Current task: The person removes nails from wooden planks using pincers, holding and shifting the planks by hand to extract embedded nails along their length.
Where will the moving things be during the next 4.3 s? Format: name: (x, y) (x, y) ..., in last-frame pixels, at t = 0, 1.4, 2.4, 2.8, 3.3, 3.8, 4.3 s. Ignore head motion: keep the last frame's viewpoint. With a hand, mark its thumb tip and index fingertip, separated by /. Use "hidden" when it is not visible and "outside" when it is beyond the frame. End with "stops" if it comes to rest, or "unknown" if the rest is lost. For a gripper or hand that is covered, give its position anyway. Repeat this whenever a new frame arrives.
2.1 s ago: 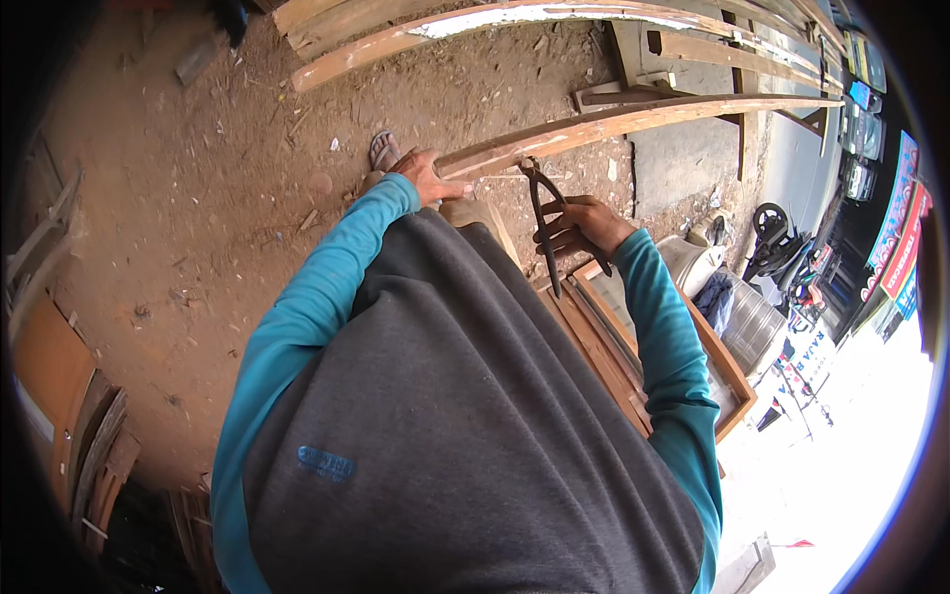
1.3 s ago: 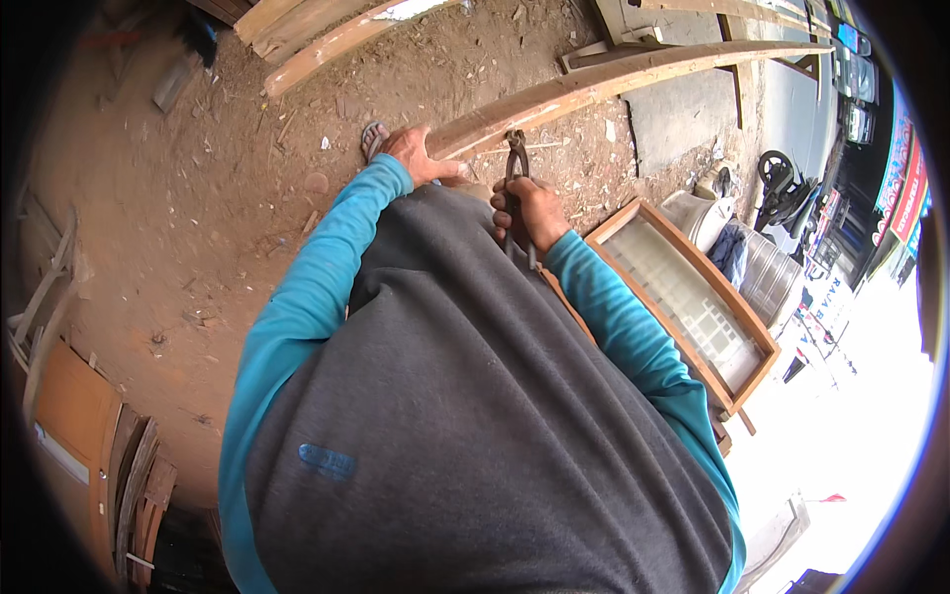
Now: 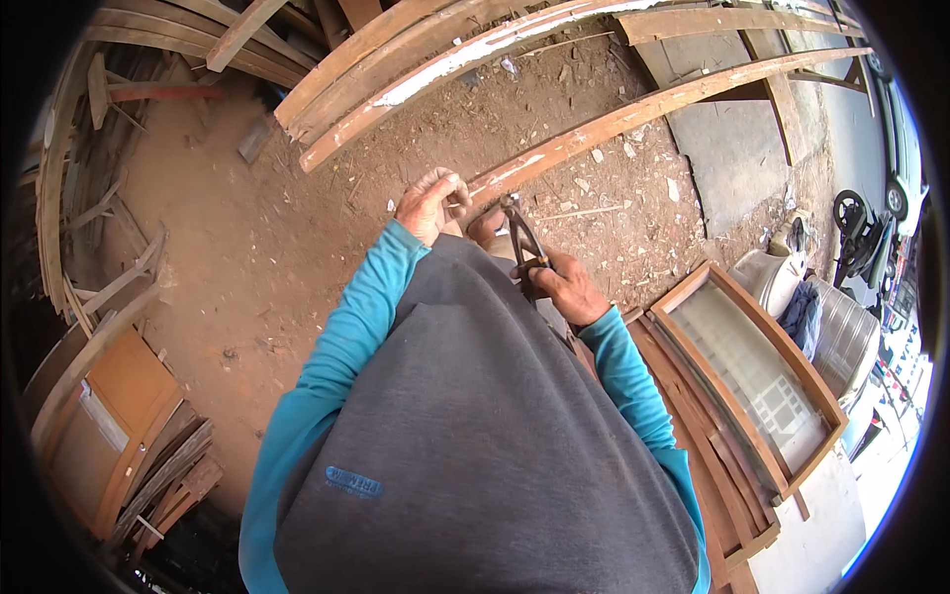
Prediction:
metal pincers: (524, 242) (468, 208) (583, 220) (607, 206) (623, 187) (624, 192) (623, 176)
long brown wooden plank: (641, 111) (647, 130) (646, 115) (646, 115) (639, 118) stops
left hand: (451, 180)/(455, 180) (467, 218)/(453, 203) (477, 145)/(479, 153) (461, 173)/(455, 179) (472, 217)/(449, 205) stops
right hand: (541, 274)/(527, 258) (471, 242)/(482, 229) (593, 233)/(584, 239) (620, 207)/(612, 214) (629, 178)/(624, 191) (631, 183)/(637, 203) (620, 176)/(613, 193)

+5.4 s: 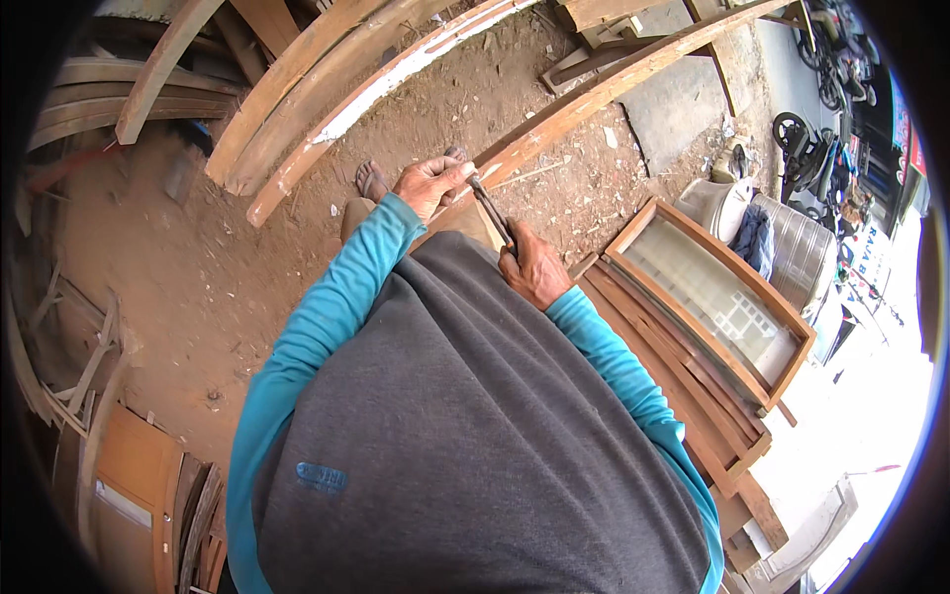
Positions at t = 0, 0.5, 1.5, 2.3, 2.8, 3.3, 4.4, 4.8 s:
metal pincers: (494, 215) (552, 199) (563, 181) (555, 180) (509, 180) (481, 214) (567, 197) (533, 199)
long brown wooden plank: (594, 95) (594, 95) (582, 104) (574, 108) (568, 115) (565, 118) (565, 118) (622, 84)
left hand: (466, 166)/(469, 176) (433, 166)/(441, 170) (435, 235)/(398, 217) (439, 234)/(396, 216) (435, 234)/(399, 217) (460, 166)/(463, 178) (414, 208)/(404, 200) (424, 232)/(393, 223)
right hand: (509, 253)/(509, 228) (574, 212)/(547, 198) (558, 172)/(543, 186) (542, 165)/(534, 169) (496, 205)/(498, 199) (494, 252)/(499, 238) (576, 193)/(562, 201) (522, 192)/(515, 202)

